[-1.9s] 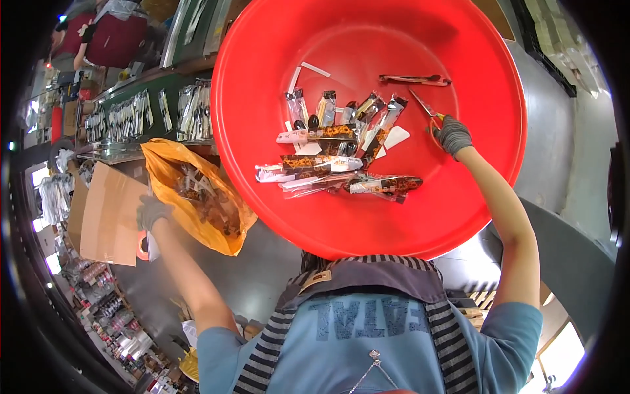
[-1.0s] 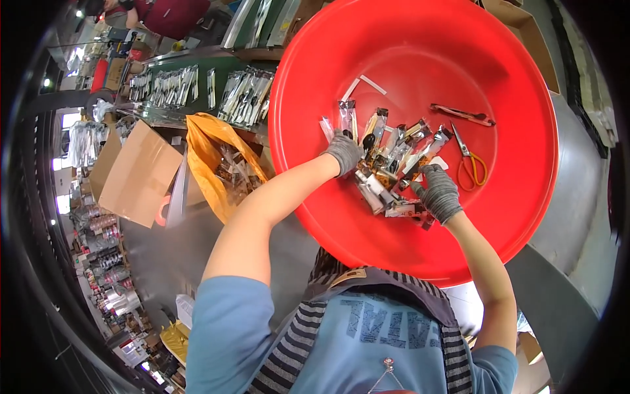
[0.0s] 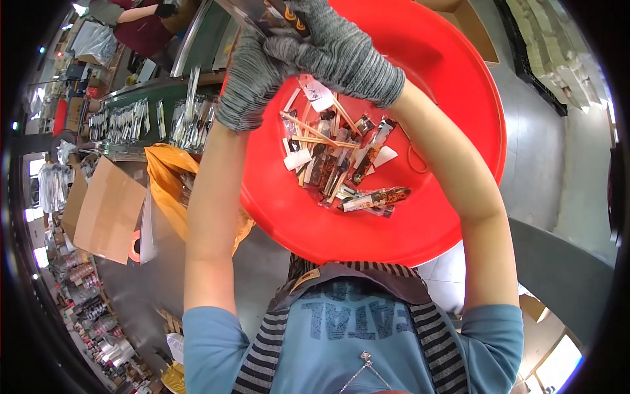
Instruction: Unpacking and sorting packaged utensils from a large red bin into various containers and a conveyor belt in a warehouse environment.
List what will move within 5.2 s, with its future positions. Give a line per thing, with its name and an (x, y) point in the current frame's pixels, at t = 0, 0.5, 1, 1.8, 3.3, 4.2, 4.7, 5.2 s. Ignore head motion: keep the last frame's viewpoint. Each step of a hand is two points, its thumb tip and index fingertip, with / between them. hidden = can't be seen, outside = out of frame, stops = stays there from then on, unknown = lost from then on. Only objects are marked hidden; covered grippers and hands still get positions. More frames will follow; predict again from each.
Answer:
bunch of plastic utensil packets: (271, 18) (235, 12) (144, 189) hidden hidden hidden hidden hidden
bunch of plastic utensil packets: (345, 167) (345, 167) (345, 167) (356, 171) (355, 138) (367, 167) (366, 174) (365, 176)
slim reddish utensil packet: (402, 102) (402, 102) (402, 102) (399, 189) hidden hidden hidden hidden
left hand: (289, 43)/(285, 21) (271, 32)/(266, 20) (149, 185)/(137, 186) (349, 163)/(319, 135) (346, 147)/(351, 143) (361, 204)/(372, 168) (361, 207)/(366, 173) (356, 212)/(360, 173)
right hand: (270, 46)/outside (274, 30)/outside (396, 114)/(398, 100) (370, 212)/(368, 199) (351, 149)/(349, 139) (360, 203)/(376, 149) (359, 189)/(373, 151) (364, 197)/(373, 165)

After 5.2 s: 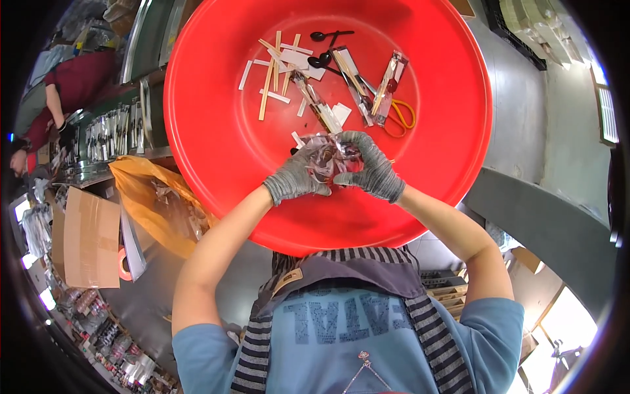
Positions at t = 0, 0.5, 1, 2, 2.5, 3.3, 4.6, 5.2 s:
scissors with orange-yellow handles: (391, 106) (391, 106) (391, 106) (391, 106) (382, 115) (289, 159) (284, 176) (313, 148)
bunch of plastic utensil packets: (330, 158) (329, 163) (323, 178) (314, 166) (293, 156) (285, 178) (289, 177) (290, 174)
left hand: (331, 190)/(331, 146) (330, 166)/(335, 150) (325, 176)/(338, 156) (307, 160)/(301, 154) (266, 143)/(260, 130) (282, 202)/(269, 152) (277, 178)/(276, 177) (257, 171)/(254, 168)
right hand: (338, 174)/(343, 137) (351, 164)/(344, 150) (324, 194)/(310, 182) (356, 125)/(357, 115) (379, 124)/(386, 122) (304, 146)/(298, 148) (284, 164)/(282, 165) (313, 175)/(311, 146)

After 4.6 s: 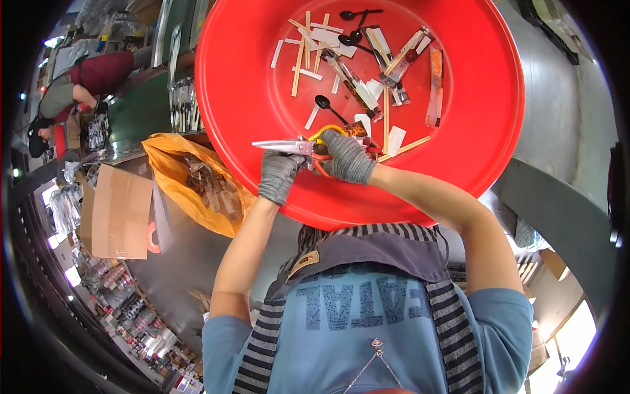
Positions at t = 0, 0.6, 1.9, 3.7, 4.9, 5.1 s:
scissors with orange-yellow handles: (313, 149) (340, 121) (339, 148) (340, 153) (336, 149) (329, 145)
bunch of plastic utensil packets: (320, 153) (323, 148) (328, 149) (333, 159) (340, 172) (340, 169)
left hand: (307, 153)/(307, 152) (287, 146)/(285, 142) (297, 149)/(295, 144) (302, 149)/(304, 144) (305, 148)/(312, 142) (307, 147)/(309, 142)
right hand: (315, 139)/(313, 141) (343, 151)/(342, 122) (363, 168)/(367, 129) (360, 166)/(364, 142) (364, 167)/(376, 144) (364, 153)/(370, 128)

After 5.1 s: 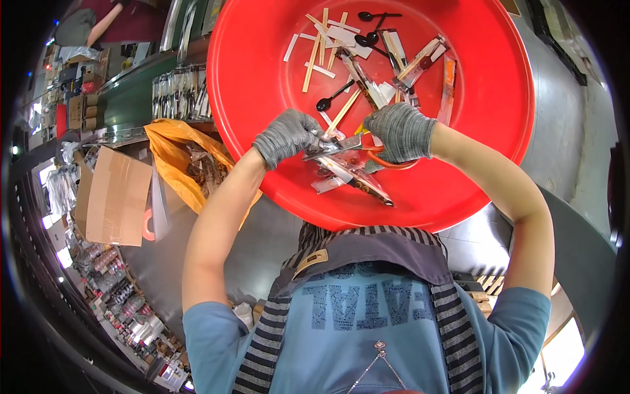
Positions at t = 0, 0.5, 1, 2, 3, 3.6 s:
scissors with orange-yellow handles: (359, 145) (363, 150) (433, 96) stops
bunch of plastic utensil packets: (345, 169) (322, 143) (320, 119) (315, 127) (319, 85) (312, 84)
left hand: (318, 145)/(320, 140) (322, 134)/(324, 126) (191, 188)/(184, 185) (313, 121)/(328, 110) (329, 85)/(336, 85) (325, 90)/(333, 81)
right hand: (375, 155)/(382, 131) (372, 179)/(380, 143) (431, 110)/(441, 105) (363, 172)/(362, 168) (425, 72)/(417, 66) (387, 116)/(381, 109)

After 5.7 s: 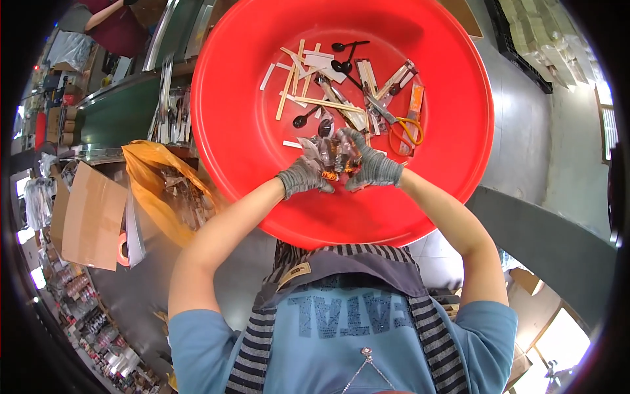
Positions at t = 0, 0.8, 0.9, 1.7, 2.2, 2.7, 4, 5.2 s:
bunch of plastic utensil packets: (335, 155) (353, 151) (352, 148) (329, 68) (301, 42) (288, 67) (222, 67) (233, 131)
left hand: (330, 190)/(340, 161) (350, 143)/(361, 131) (351, 155)/(345, 127) (298, 41)/(301, 20) outside (272, 30)/(276, 35) (208, 48)/(212, 43) (214, 103)/(222, 99)
right hand: (347, 190)/(341, 133) (352, 160)/(355, 134) (353, 147)/(359, 127) (342, 4)/outside outside (292, 50)/(291, 39) (398, 92)/(404, 96) (293, 119)/(301, 112)

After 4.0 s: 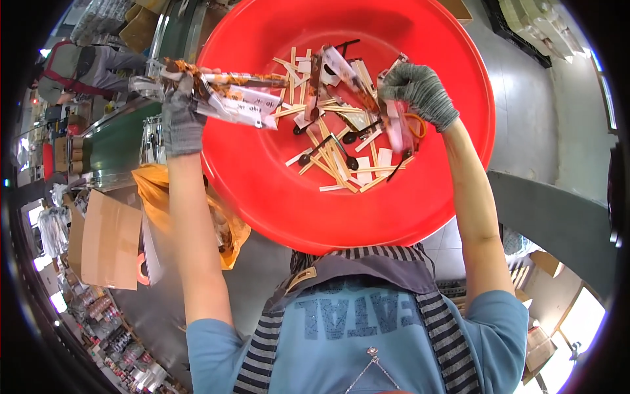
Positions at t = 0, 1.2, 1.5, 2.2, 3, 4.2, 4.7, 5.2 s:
bunch of plastic utensil packets: (212, 91) (233, 149) (222, 134) (225, 131) (250, 138) (212, 135) (220, 122) (141, 223)
left hand: (195, 75)/(198, 69) (211, 125)/(218, 120) (222, 113)/(214, 103) (237, 121)/(230, 102) (225, 107)/(245, 106) (224, 135)/(219, 128) (183, 112)/(204, 101) (137, 214)/(127, 215)
right hand: (386, 89)/(393, 92) (288, 131)/(294, 123) (304, 120)/(303, 108) (320, 100)/(314, 94) (249, 121)/(246, 115) (258, 141)/(242, 133) (272, 149)/(256, 142) (370, 89)/(372, 82)

